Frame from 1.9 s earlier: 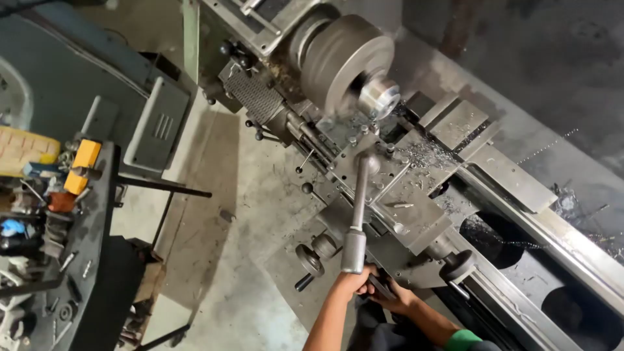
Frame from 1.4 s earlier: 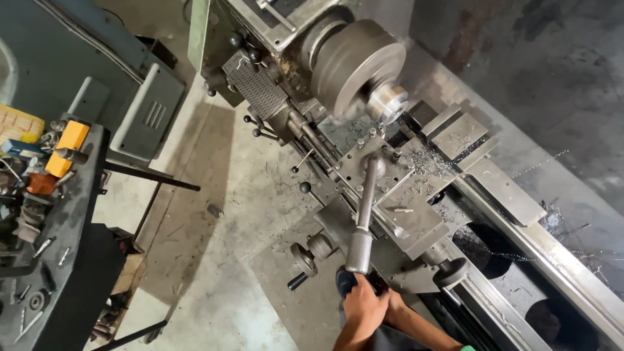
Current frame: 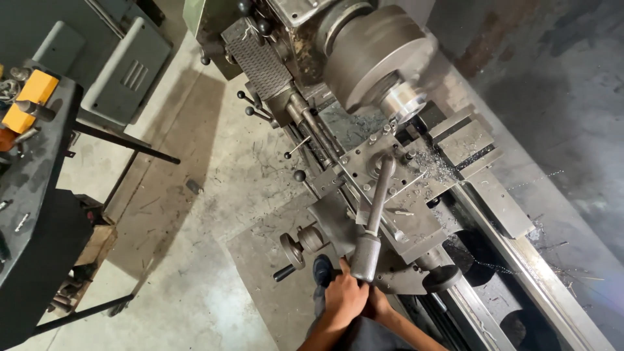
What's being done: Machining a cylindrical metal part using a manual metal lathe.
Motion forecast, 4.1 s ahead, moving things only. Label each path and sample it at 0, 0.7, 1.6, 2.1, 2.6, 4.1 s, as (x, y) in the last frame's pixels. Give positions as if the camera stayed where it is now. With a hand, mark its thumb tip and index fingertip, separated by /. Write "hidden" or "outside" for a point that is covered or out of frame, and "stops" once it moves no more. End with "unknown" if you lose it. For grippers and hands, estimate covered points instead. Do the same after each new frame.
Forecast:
left hand: (367, 281)/(339, 258) (358, 268)/(355, 264) (348, 275)/(345, 266) (353, 264)/(344, 254) (368, 286)/(349, 259) (379, 296)/(359, 280)
right hand: (367, 282)/(353, 281) (368, 284)/(354, 292) (359, 287)/(350, 296) (358, 291)/(351, 287) (377, 284)/(353, 284) (369, 287)/(357, 285)

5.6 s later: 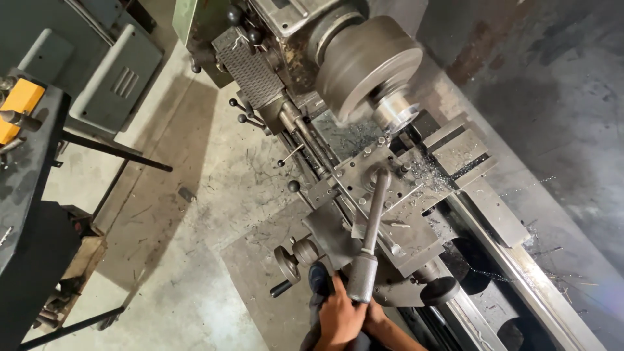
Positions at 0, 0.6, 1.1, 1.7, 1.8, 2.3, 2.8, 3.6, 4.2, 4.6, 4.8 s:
cross-slide feed handwheel with dark crank: hidden hidden (356, 308) (357, 302) (359, 304) (361, 304) (358, 305) hidden hidden (341, 294) (341, 291)
left hand: (362, 301)/(332, 274) (358, 286)/(335, 271) (355, 285)/(354, 287) (354, 272)/(351, 279) (351, 273)/(338, 264) (354, 281)/(351, 282) (349, 280)/(353, 281) (361, 325)/(353, 285) (369, 330)/(353, 281) (302, 283)/(282, 240) (305, 283)/(282, 240)
right hand: (362, 291)/(346, 290) (364, 293)/(352, 294) (363, 290)/(349, 299) (365, 288)/(352, 295) (363, 290)/(352, 296) (367, 294)/(356, 304) (366, 296)/(353, 299) (354, 297)/(344, 289) (367, 295)/(352, 297) (359, 291)/(348, 292) (351, 287)/(339, 285)

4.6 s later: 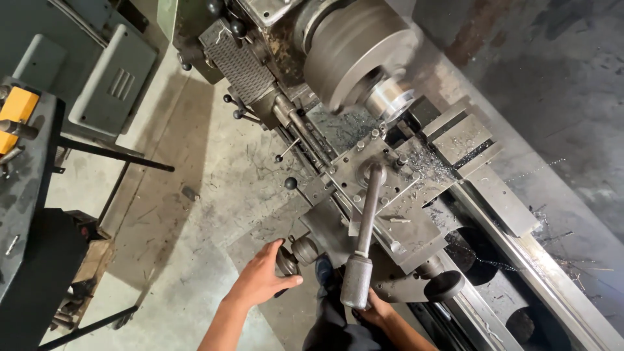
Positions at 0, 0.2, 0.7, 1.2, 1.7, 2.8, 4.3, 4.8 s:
left hand: (300, 280)/(280, 237) (303, 280)/(279, 237) (307, 281)/(283, 235) (375, 300)/(340, 267) (364, 281)/(347, 278) (371, 300)/(340, 269) (356, 261)/(351, 268) (350, 260)/(351, 267)
right hand: (363, 283)/(352, 285) (354, 280)/(342, 278) (364, 280)/(352, 284) (364, 290)/(355, 288) (372, 292)/(360, 297) (370, 284)/(355, 284) (375, 294)/(354, 298) (372, 292)/(359, 296)

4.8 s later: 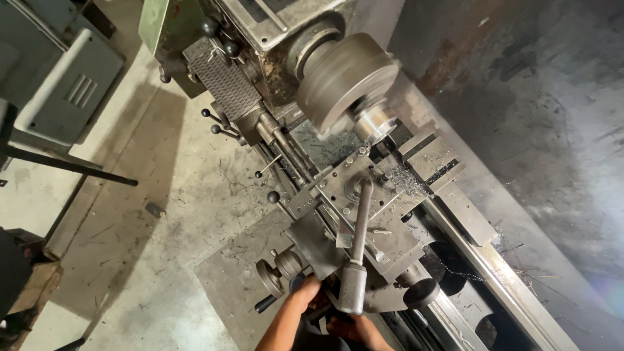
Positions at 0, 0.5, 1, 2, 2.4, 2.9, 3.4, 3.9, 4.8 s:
cross-slide feed handwheel with dark crank: (331, 300) (332, 322) hidden hidden hidden hidden hidden hidden (337, 314)
left hand: (327, 274)/(328, 281) (339, 307)/(335, 289) (350, 325)/(332, 283) (288, 301)/(269, 256) (326, 315)/(310, 284) (346, 306)/(321, 286) (339, 299)/(333, 314) (337, 286)/(338, 298) (324, 277)/(324, 282)
right hand: (348, 305)/(336, 310) (339, 305)/(335, 311) (346, 303)/(333, 316) (329, 305)/(317, 304) (337, 298)/(321, 302) (337, 305)/(327, 314) (327, 316)/(327, 327) (327, 309)/(322, 315) (344, 298)/(333, 301)

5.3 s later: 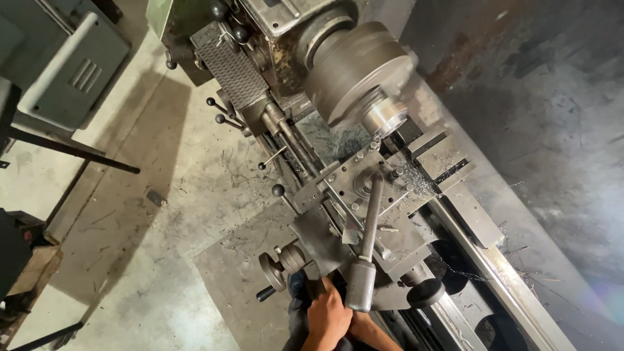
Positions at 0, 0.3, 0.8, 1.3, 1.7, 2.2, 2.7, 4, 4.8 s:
cross-slide feed handwheel with dark crank: hidden hidden hidden (332, 302) (333, 302) (331, 299) (331, 298) (339, 293) (326, 321)
steel carriage handwheel with black handle: (272, 272) (272, 272) (272, 272) (272, 272) (272, 272) (272, 272) (272, 272) (272, 272) (256, 296)
left hand: (349, 299)/(325, 279) (343, 291)/(324, 284) (334, 282)/(324, 283) (325, 276)/(330, 280) (329, 271)/(330, 278) (331, 264)/(332, 280) (330, 263)/(328, 275) (334, 309)/(316, 267) (257, 316)/(247, 273)
right hand: (346, 294)/(334, 298) (345, 293)/(334, 295) (343, 295)/(330, 304) (338, 289)/(327, 291) (344, 289)/(332, 296) (344, 287)/(327, 294) (342, 293)/(332, 301) (349, 290)/(338, 291) (326, 305)/(325, 309)

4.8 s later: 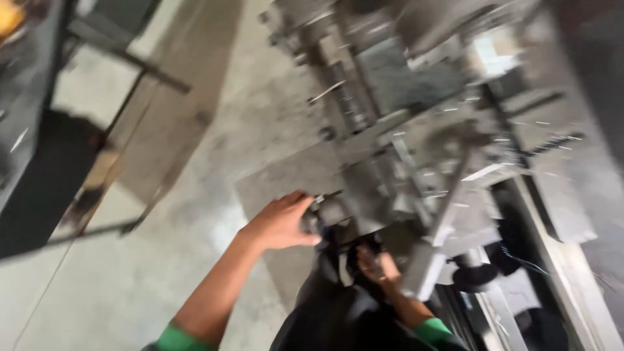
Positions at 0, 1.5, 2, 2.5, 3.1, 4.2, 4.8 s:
cross-slide feed handwheel with dark crank: (369, 259) hidden hidden hidden hidden hidden (379, 247)
steel carriage handwheel with black handle: (312, 220) (334, 199) stops
right hand: (372, 245)/(370, 248) (386, 238)/(366, 235) (388, 242)/(370, 242) (386, 237)/(367, 238) (386, 240)/(374, 238) (397, 247)/(377, 247) (403, 245)/(376, 243)

